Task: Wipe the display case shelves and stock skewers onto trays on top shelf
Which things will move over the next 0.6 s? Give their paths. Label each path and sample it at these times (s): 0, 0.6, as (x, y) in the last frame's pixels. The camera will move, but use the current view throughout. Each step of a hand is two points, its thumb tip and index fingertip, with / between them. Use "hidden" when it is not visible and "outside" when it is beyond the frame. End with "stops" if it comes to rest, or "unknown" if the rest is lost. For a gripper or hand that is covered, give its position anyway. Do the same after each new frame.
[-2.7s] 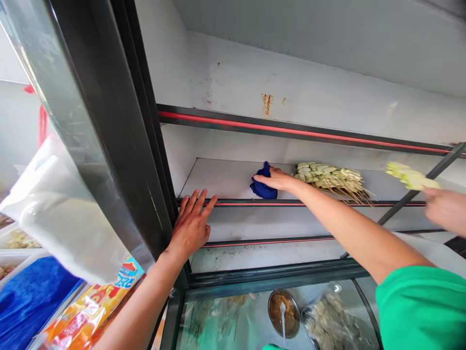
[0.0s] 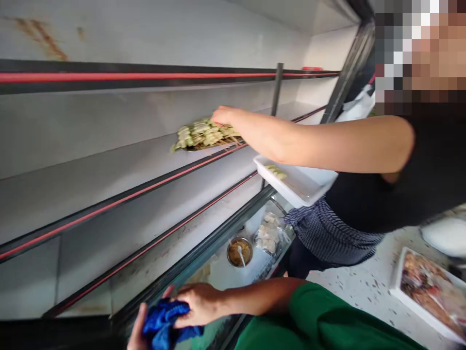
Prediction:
blue cleaning cloth: (167, 322) outside
right hand: (174, 331)/(162, 306) outside/(446, 336)

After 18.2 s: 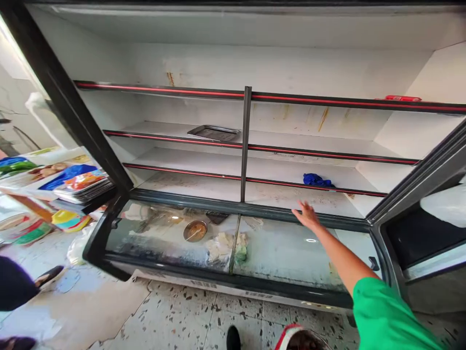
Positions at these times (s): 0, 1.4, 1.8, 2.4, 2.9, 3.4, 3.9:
blue cleaning cloth: (317, 181) hidden (231, 162) (205, 160) (180, 159) (149, 158) (215, 169)

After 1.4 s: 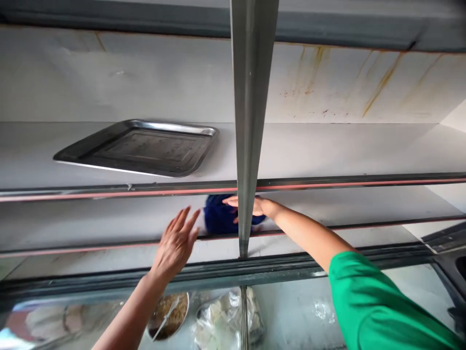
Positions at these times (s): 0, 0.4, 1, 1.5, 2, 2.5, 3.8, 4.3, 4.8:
blue cleaning cloth: hidden (213, 211) (142, 231) (91, 214) outside (178, 233) hidden hidden outside
left hand: (199, 230)/(201, 212) (214, 210)/(219, 203) (154, 248)/(168, 242) outside outside outside unknown

